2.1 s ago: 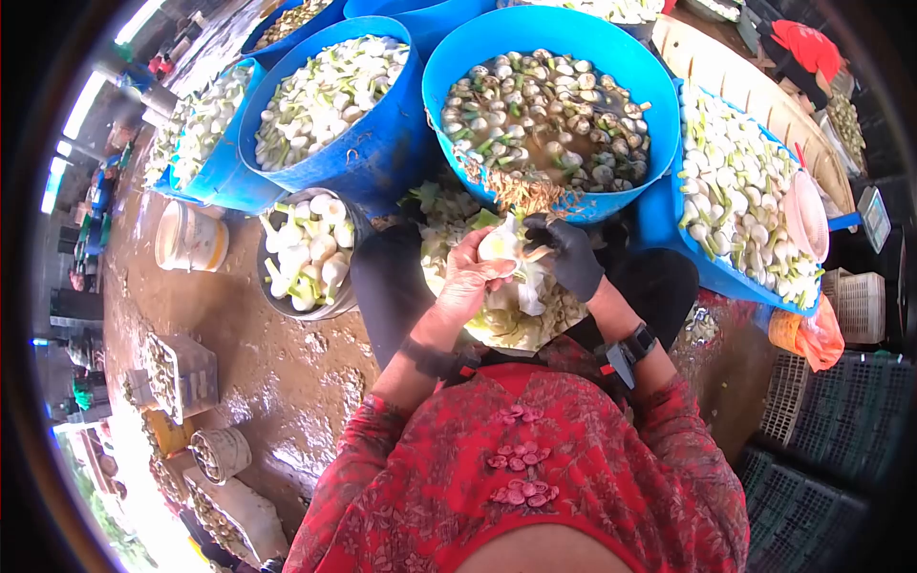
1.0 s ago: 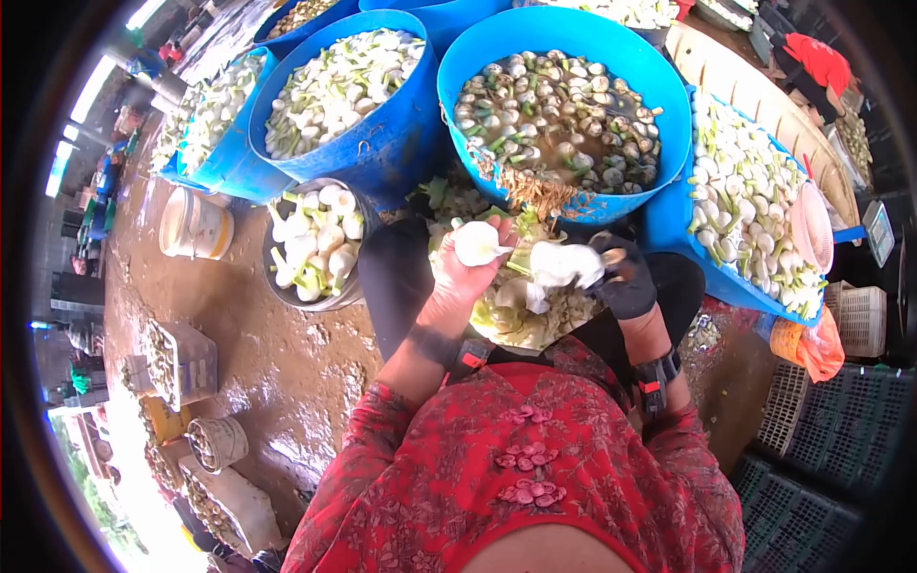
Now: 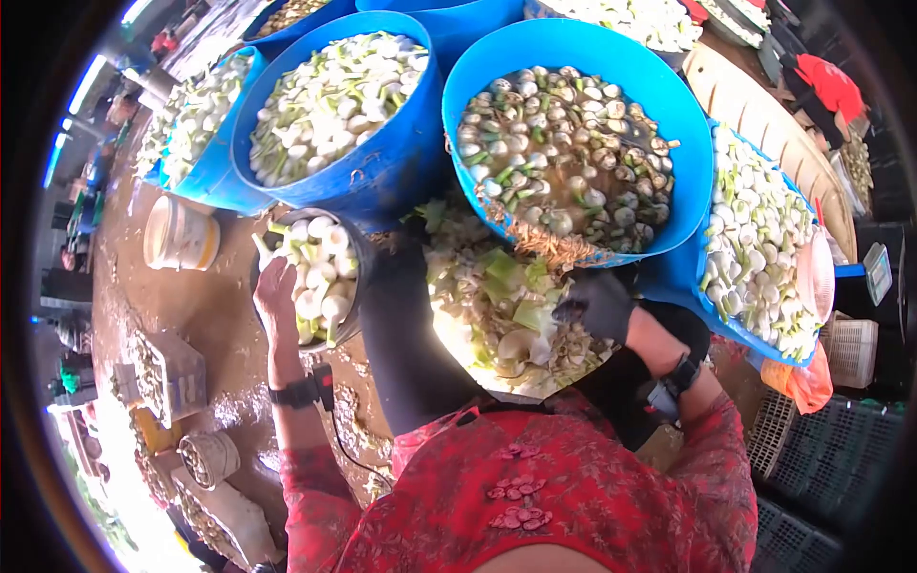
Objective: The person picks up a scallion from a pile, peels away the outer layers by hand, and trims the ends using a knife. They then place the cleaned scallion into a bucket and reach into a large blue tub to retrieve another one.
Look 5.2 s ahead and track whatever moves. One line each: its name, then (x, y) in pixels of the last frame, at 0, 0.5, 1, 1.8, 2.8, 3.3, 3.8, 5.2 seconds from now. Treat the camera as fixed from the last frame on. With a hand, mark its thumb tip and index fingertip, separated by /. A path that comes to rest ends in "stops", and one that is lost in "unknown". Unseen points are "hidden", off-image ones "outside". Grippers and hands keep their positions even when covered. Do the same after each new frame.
white scallion bulb with green stem: hidden hidden hidden hidden (532, 280) (522, 312) (528, 322) (518, 321)
small knife: hidden hidden hidden hidden (552, 274) (556, 317) (550, 319) (547, 311)
left hand: (289, 267)/(284, 259) (489, 262)/(496, 257) (483, 263)/(492, 264) (500, 270)/(508, 268) (544, 299)/(522, 270) (522, 319)/(521, 302) (521, 326)/(518, 312) (510, 334)/(516, 319)
right hand: (563, 313)/(568, 307) (534, 152)/(527, 150) (578, 180)/(570, 177) (529, 203)/(520, 200) (545, 260)/(537, 261) (554, 314)/(546, 306) (545, 315)/(544, 308) (535, 317)/(546, 318)

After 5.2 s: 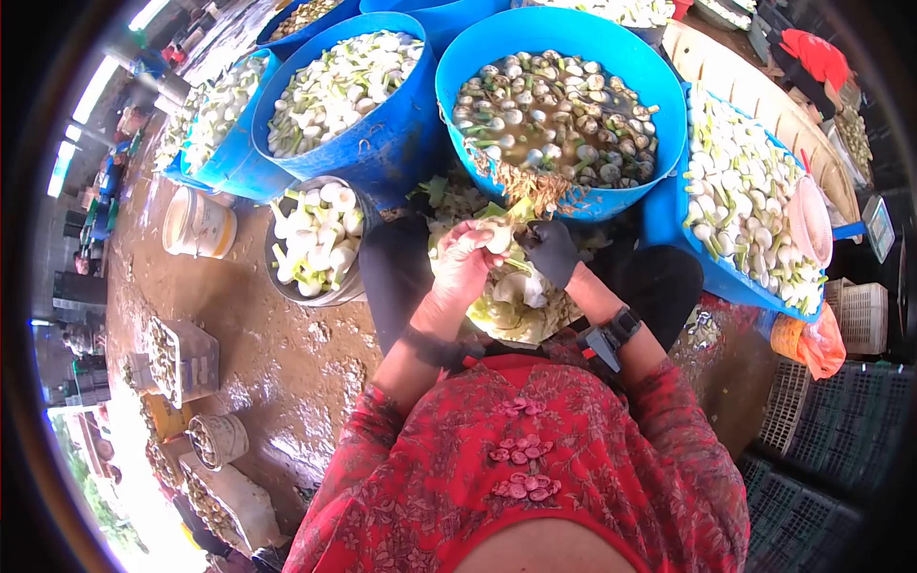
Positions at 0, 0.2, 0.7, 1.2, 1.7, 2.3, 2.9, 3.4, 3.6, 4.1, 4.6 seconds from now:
white scallion bulb with green stem: (497, 235) (497, 232) (500, 230) (484, 227) (501, 240) (495, 240) (498, 246) (497, 252) (503, 262) (495, 254) (499, 255)
small knife: (527, 233) (534, 235) (530, 246) (529, 245) (528, 245) (526, 252) (526, 252) (527, 248) (528, 246) (530, 233) (532, 247)
left hand: (486, 235)/(492, 226) (495, 236)/(489, 219) (508, 248)/(491, 224) (492, 242)/(478, 221) (510, 259)/(494, 234) (474, 233)/(490, 231) (483, 233)/(501, 250) (511, 264)/(506, 240) (515, 272)/(503, 244) stops
right hand: (516, 239)/(528, 242) (529, 239)/(524, 233) (524, 235)/(517, 228) (537, 278)/(544, 262) (520, 237)/(515, 238) (515, 248)/(513, 242) (518, 242)/(510, 229) (521, 251)/(520, 225) (519, 254)/(515, 241) (521, 229)/(524, 221) (518, 238)/(517, 234)

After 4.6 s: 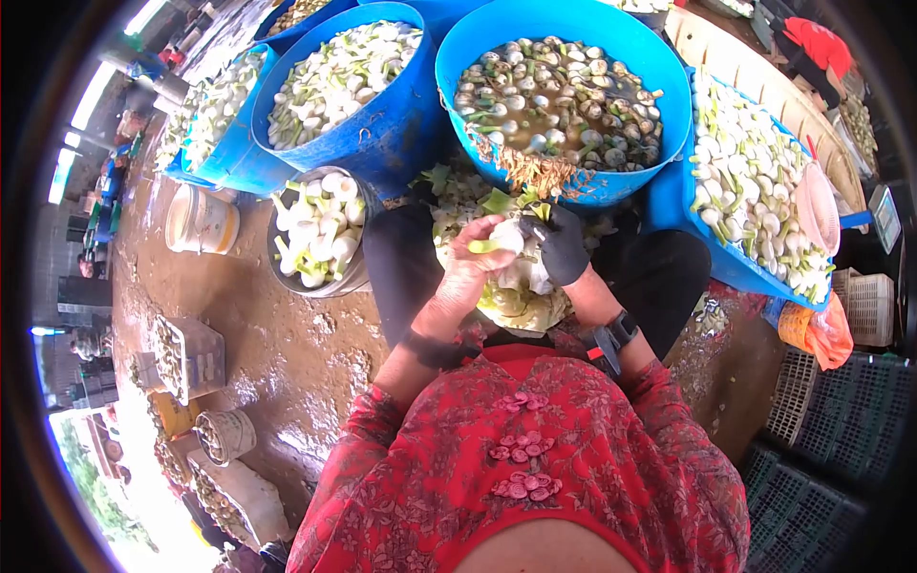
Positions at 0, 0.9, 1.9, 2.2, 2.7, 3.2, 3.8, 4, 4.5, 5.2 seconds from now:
white scallion bulb with green stem: (503, 239) (479, 227) hidden hidden hidden hidden hidden hidden hidden hidden
white scallion bulb with green stem: hidden hidden (489, 119) (493, 142) (495, 131) (503, 215) (501, 226) stops
small knife: (537, 231) hidden hidden hidden hidden hidden (518, 217) (520, 222) (533, 232) hidden
left hand: (515, 261)/(510, 227) (460, 213)/(473, 211) (408, 142)/(432, 140) (449, 177)/(462, 178) (458, 137)/(477, 137) (506, 228)/(499, 196) (515, 244)/(492, 210) (508, 244)/(490, 212) (470, 217)/(495, 216) (495, 229)/(504, 227)
right hand: (522, 222)/(521, 217) (535, 252)/(530, 222) (529, 127)/(528, 120) (493, 156)/(505, 150) (521, 133)/(513, 120) (540, 202)/(537, 193) (510, 204)/(509, 216) (511, 213)/(508, 223) (519, 235)/(517, 224) (524, 226)/(527, 214)

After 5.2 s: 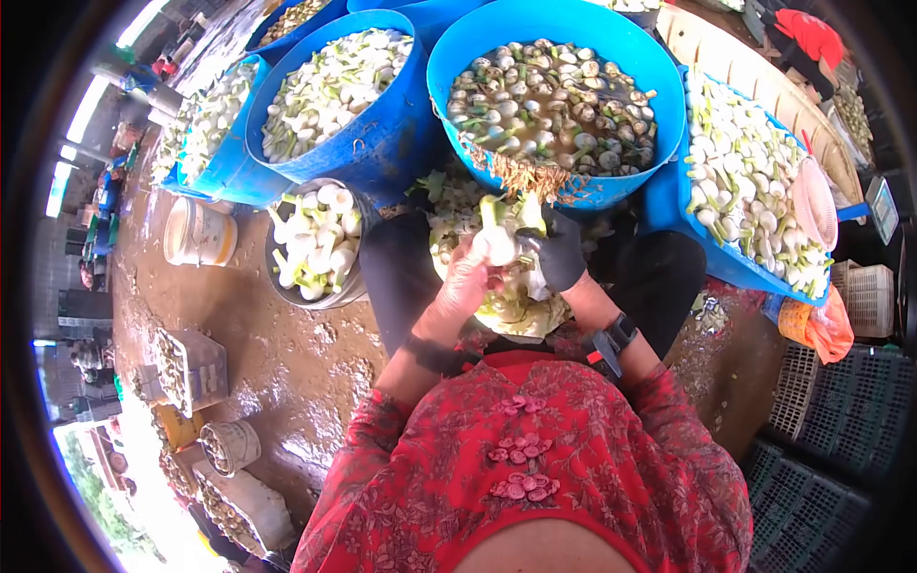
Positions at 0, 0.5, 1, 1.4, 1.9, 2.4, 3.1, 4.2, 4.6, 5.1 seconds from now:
white scallion bulb with green stem: (496, 242) (492, 252) (508, 254) (490, 249) (467, 248) (449, 225) hidden hidden hidden hidden
white scallion bulb with green stem: hidden hidden hidden hidden hidden hidden hidden (497, 173) (498, 220) (498, 239)
small knife: hidden hidden (540, 235) (542, 250) (532, 265) (523, 279) hidden (516, 152) (516, 210) (523, 232)
left hand: (490, 241)/(499, 237) (505, 270)/(496, 235) (516, 274)/(505, 236) (470, 236)/(490, 230) (448, 235)/(467, 227) (420, 212)/(447, 205) (453, 200)/(456, 194) (490, 178)/(495, 161) (522, 239)/(489, 205) (507, 250)/(495, 223)
right hand: (520, 236)/(522, 224) (526, 240)/(530, 219) (525, 233)/(524, 231) (527, 239)/(523, 244) (545, 290)/(542, 280) (511, 282)/(508, 272) (528, 174)/(531, 168) (503, 137)/(501, 141) (505, 202)/(507, 206) (511, 221)/(516, 224)

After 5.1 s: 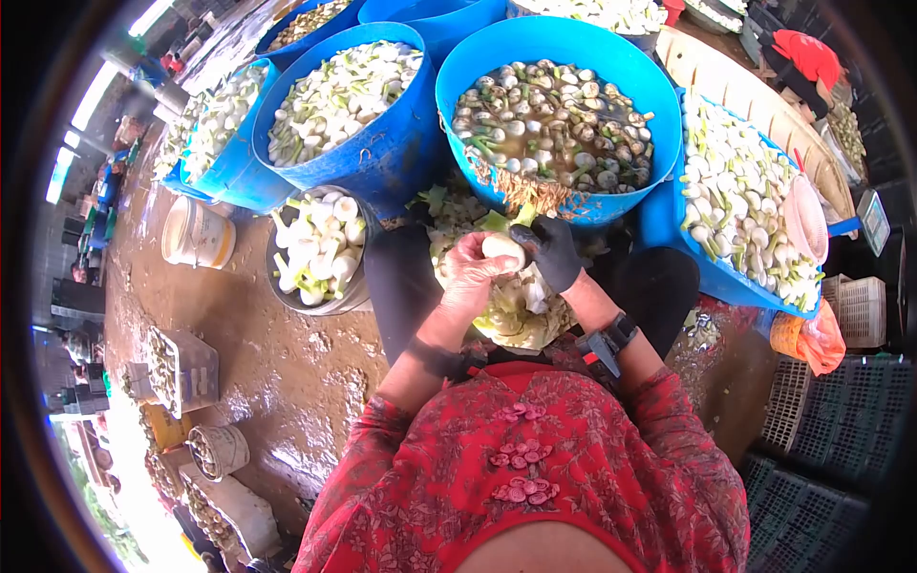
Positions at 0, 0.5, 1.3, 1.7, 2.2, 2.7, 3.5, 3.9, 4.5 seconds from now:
white scallion bulb with green stem: (503, 249) (499, 247) (498, 247) (499, 260) (507, 262) (484, 259) (450, 236) hidden hidden
small knife: (527, 244) hidden hidden hidden hidden hidden (502, 286) hidden hidden
left hand: (512, 259)/(500, 234) (478, 229)/(511, 238) (510, 252)/(500, 237) (509, 277)/(508, 246) (519, 283)/(507, 252) (468, 245)/(484, 242) (424, 230)/(441, 219) (348, 207)/(366, 198) (485, 209)/(492, 212)
right hand: (516, 232)/(521, 235) (523, 251)/(521, 241) (524, 251)/(524, 237) (541, 244)/(548, 226) (530, 248)/(531, 243) (545, 280)/(544, 263) (503, 300)/(498, 288) (530, 281)/(530, 274) (501, 150)/(503, 140)

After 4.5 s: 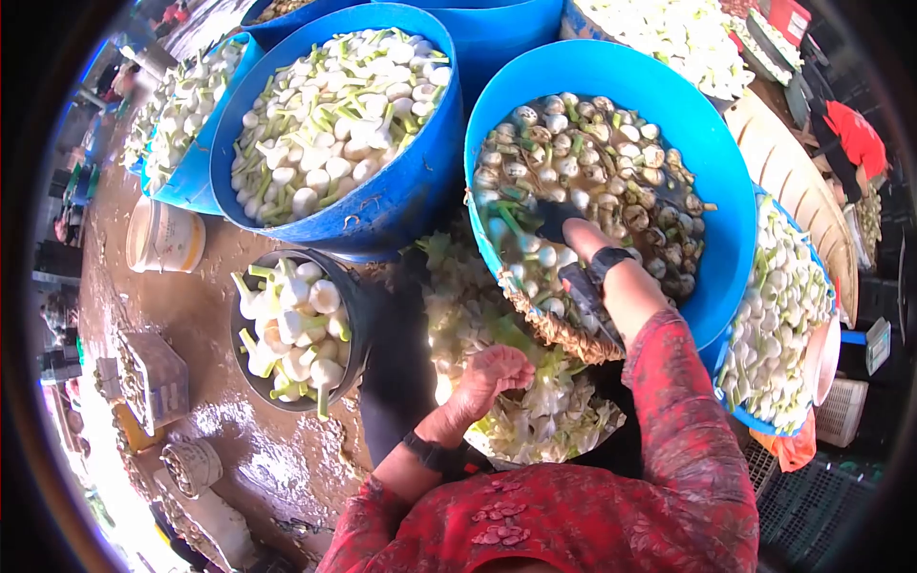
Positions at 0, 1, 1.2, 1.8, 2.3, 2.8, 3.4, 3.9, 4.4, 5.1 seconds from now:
white scallion bulb with green stem: hidden (530, 424) (534, 436) (543, 453) (532, 456) (537, 466) (537, 478) (514, 483) (523, 502) (282, 407)
small knife: hidden (554, 415) (563, 436) hidden hidden (570, 474) (577, 488) (576, 475) (568, 491) hidden
left hand: (516, 362)/(522, 358) (553, 445)/(524, 407) (549, 461)/(526, 419) (542, 458)/(561, 450) (546, 475)/(542, 445) (555, 482)/(547, 451) (532, 461)/(541, 441) (506, 464)/(518, 463) (519, 484)/(533, 487) (264, 391)/(269, 381)
right hand: (536, 231)/(539, 211) (548, 409)/(545, 399) (557, 433)/(552, 424) (564, 462)/(567, 446) (560, 459)/(571, 439) (559, 475)/(566, 464) (576, 482)/(570, 478) (560, 480)/(571, 460) (547, 499)/(555, 490) (562, 472)/(573, 464)

